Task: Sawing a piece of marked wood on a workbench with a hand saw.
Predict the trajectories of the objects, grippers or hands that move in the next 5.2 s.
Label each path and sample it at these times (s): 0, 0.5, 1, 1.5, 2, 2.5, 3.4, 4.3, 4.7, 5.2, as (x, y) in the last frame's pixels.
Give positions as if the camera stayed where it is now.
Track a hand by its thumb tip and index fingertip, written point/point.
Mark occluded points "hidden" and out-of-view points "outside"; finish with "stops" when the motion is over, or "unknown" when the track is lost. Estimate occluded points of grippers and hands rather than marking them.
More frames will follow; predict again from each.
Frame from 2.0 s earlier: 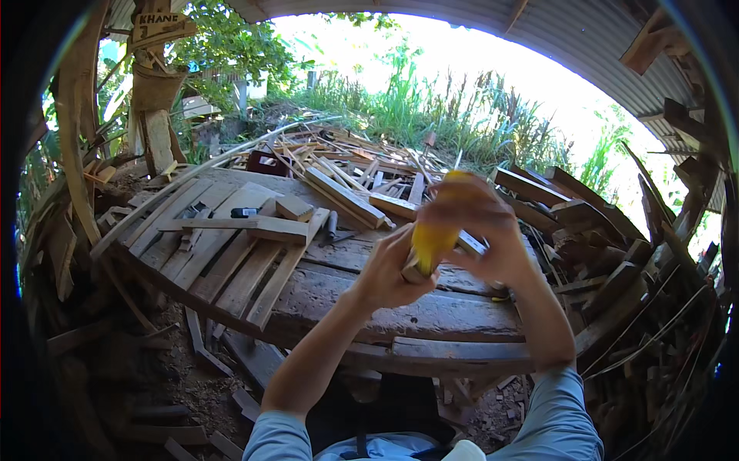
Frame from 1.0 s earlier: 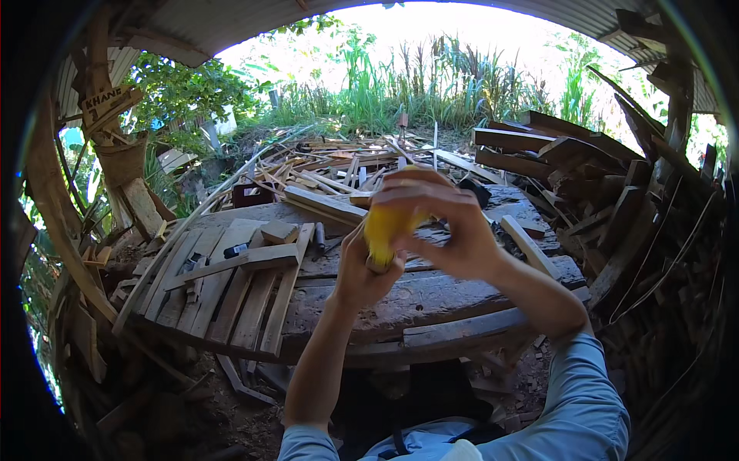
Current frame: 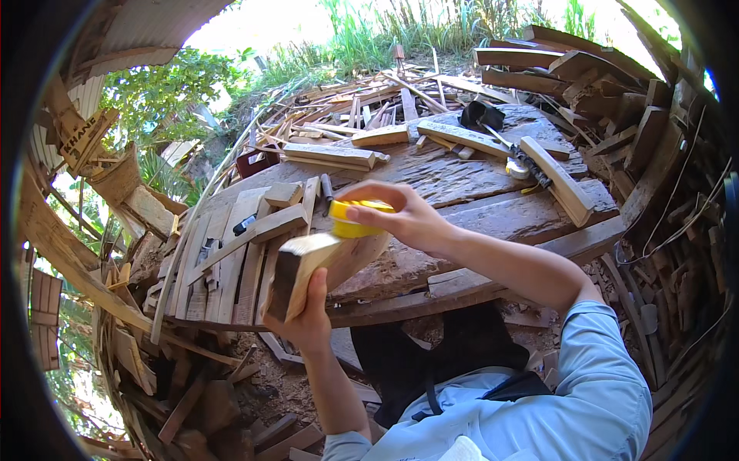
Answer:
wooden board with handwriting: (329, 260) (321, 301) (320, 278) (352, 202) (352, 201) (383, 182) (417, 181) (407, 185) (420, 191) (405, 183)
yellow scrub brush: (359, 216) (342, 251) (349, 238) (403, 179) (388, 177) (410, 183) (439, 160) (412, 119) (434, 137) (439, 219)
left hand: (314, 270)/(286, 265) (305, 321)/(274, 313) (320, 289)/(285, 292) (367, 187)/(334, 138) (353, 157)/(347, 117) (310, 124)/(356, 103) (370, 99)/(413, 88) (351, 101)/(396, 86) (342, 94)/(393, 83) (333, 101)/(380, 82)
right hand: (352, 209)/(340, 202) (341, 256)/(326, 239) (347, 245)/(335, 225) (406, 178)/(398, 159) (380, 190)/(383, 158) (401, 205)/(399, 172) (433, 174)/(435, 142) (413, 137)/(418, 95) (423, 150)/(436, 115) (431, 222)/(436, 198)

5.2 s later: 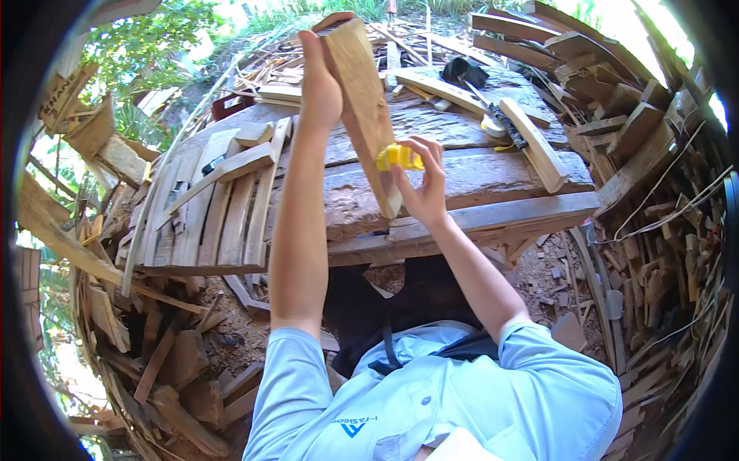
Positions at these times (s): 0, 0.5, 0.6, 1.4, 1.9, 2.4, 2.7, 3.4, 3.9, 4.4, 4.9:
wooden board with handwriting: (365, 115) (354, 112) (350, 118) (286, 223) (290, 241) (302, 244) (373, 202) (403, 198) (398, 201) (388, 191) (404, 168)
yellow scrub brush: (400, 157) (386, 146) (392, 183) (314, 203) (356, 194) (364, 205) (389, 186) (434, 144) (421, 179) (349, 230) (358, 197)
left hand: (298, 32)/(350, 18) (279, 48)/(335, 33) (269, 56)/(321, 36) (190, 271)/(194, 223) (212, 326)/(196, 265) (221, 315)/(212, 274) (356, 253)/(302, 230) (383, 261)/(341, 233) (353, 250)/(351, 252) (357, 253)/(342, 245) (375, 225)/(363, 215)
right hand: (391, 160)/(399, 136) (378, 166)/(383, 131) (385, 191)/(388, 159) (308, 213)/(306, 189) (340, 200)/(341, 183) (352, 212)/(354, 193) (379, 198)/(378, 176) (424, 163)/(421, 147) (412, 196)/(410, 169) (348, 262)/(330, 239) (358, 214)/(349, 193)

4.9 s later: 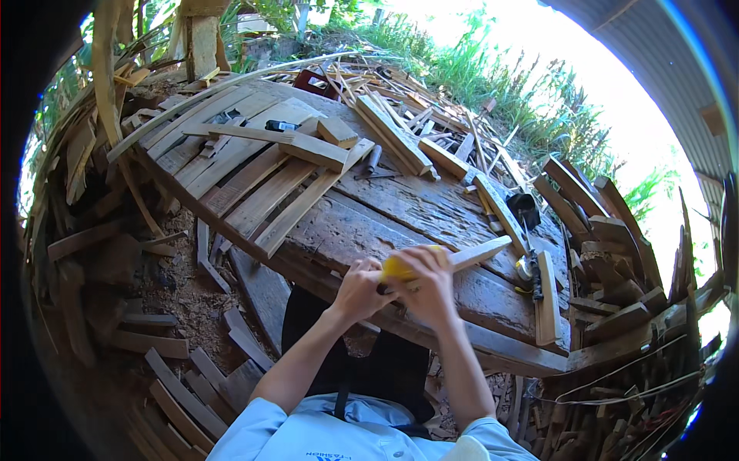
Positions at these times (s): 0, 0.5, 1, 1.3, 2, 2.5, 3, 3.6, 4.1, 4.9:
wooden board with handwriting: (450, 263) (439, 260) (452, 260) (440, 256) (453, 255) (441, 259) (453, 256) (447, 256) (443, 258) (475, 253)
yellow scrub brush: (405, 264) (450, 247) (515, 237) (380, 251) (420, 238) (474, 248) (417, 253) (400, 258) (485, 237) (522, 238)
left hand: (394, 292)/(389, 278) (400, 279)/(395, 262) (400, 278)/(397, 262) (390, 276)/(385, 260) (389, 277)/(384, 265) (394, 279)/(388, 265) (391, 279)/(385, 264) (392, 282)/(386, 265) (396, 282)/(391, 262) (438, 270)/(432, 253)
right hand: (395, 278)/(401, 256) (436, 253)/(444, 235) (500, 233)/(507, 224) (368, 275)/(372, 247) (398, 257)/(404, 235) (458, 248)/(465, 232) (390, 272)/(396, 246) (385, 281)/(388, 251) (472, 241)/(477, 226) (538, 233)/(530, 226)

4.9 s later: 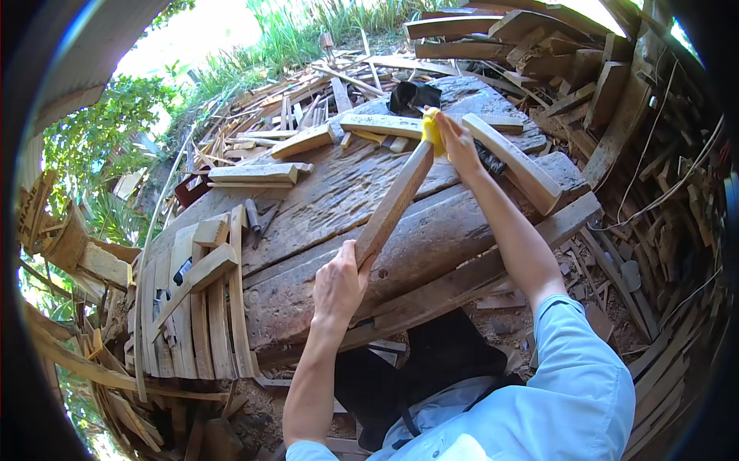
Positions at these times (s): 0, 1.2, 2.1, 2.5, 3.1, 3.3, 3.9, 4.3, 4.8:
wooden board with handwriting: (393, 205) (373, 209) (332, 208) (337, 213) (329, 213) (325, 215) (334, 220) (344, 244) (350, 253)
yellow scrub brush: (433, 131) (430, 135) (375, 193) (382, 184) (353, 268) (366, 203) (410, 156) stops
black-handled hand saw: (490, 160) (490, 160) (490, 160) (490, 160) (490, 160) (490, 160) (490, 160) (457, 137) (429, 126)
left hand: (373, 258)/(354, 249) (354, 264)/(337, 250) (325, 267)/(309, 255) (324, 268)/(308, 256) (321, 269)/(305, 256) (316, 272)/(300, 259) (322, 252)/(316, 243) (328, 269)/(327, 263) (333, 272)/(329, 268)
right hand: (437, 116)/(426, 114) (442, 117)/(422, 114) (382, 188)/(372, 175) (384, 172)/(377, 160) (357, 260)/(349, 239) (364, 204)/(370, 188) (446, 135)/(448, 129) (465, 141)/(468, 128) (443, 126)/(439, 116)

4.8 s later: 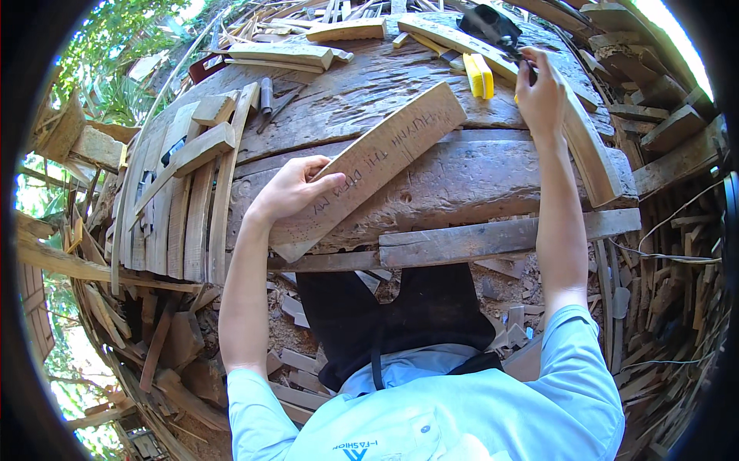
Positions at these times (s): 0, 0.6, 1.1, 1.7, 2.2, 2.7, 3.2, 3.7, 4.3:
wooden board with handwriting: (369, 164) (379, 183) (395, 199) (399, 204) (405, 199) (404, 200) (409, 195) (407, 196) (412, 208)
black-handled hand saw: (515, 54) (458, 63) (473, 74) (452, 151) (428, 255) (425, 249) (428, 251) (426, 247) (433, 261)
left hand: (344, 180)/(340, 174) (361, 189)/(351, 185) (387, 234)/(352, 204) (385, 254)/(372, 205) (409, 242)/(368, 187) (406, 241)/(367, 191) (400, 244)/(365, 191) (398, 239)/(364, 190) (412, 248)/(373, 195)
right hand: (522, 64)/(522, 51) (470, 77)/(470, 59) (463, 78)/(462, 60) (490, 124)/(477, 107) (459, 272)/(464, 255) (444, 275)/(453, 262) (442, 278)/(453, 264) (439, 278)/(448, 272) (448, 289)/(457, 281)

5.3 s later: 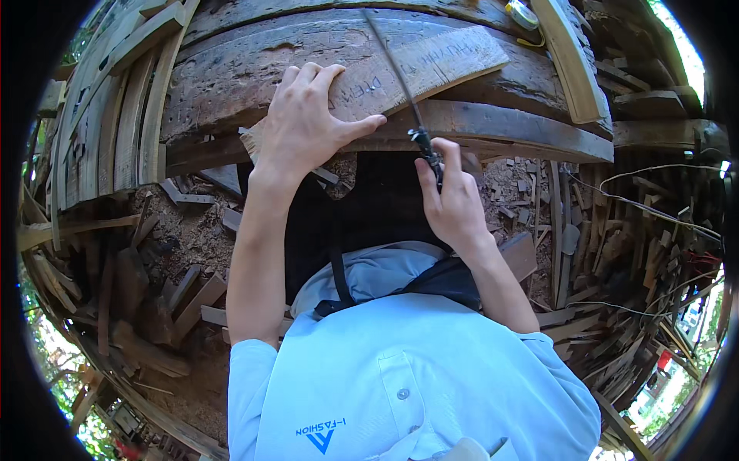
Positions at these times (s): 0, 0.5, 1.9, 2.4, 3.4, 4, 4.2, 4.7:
wooden board with handwriting: (379, 83) (384, 82) (382, 79) (389, 85) (418, 91) stops
black-handled hand saw: (419, 134) (405, 132) (393, 118) (417, 151) (446, 147) (435, 143) (434, 143) (424, 139)
left hand: (376, 120)/(335, 68) (375, 124)/(332, 69) (366, 121)/(332, 66) (388, 125)/(347, 66) (411, 130)/(375, 69) stops
right hand: (421, 163)/(434, 154) (406, 162)/(416, 158) (397, 152)/(410, 149) (414, 182)/(422, 177) (447, 172)/(452, 165) (431, 168)/(439, 163) (430, 167)/(438, 161) (425, 165)/(434, 162)

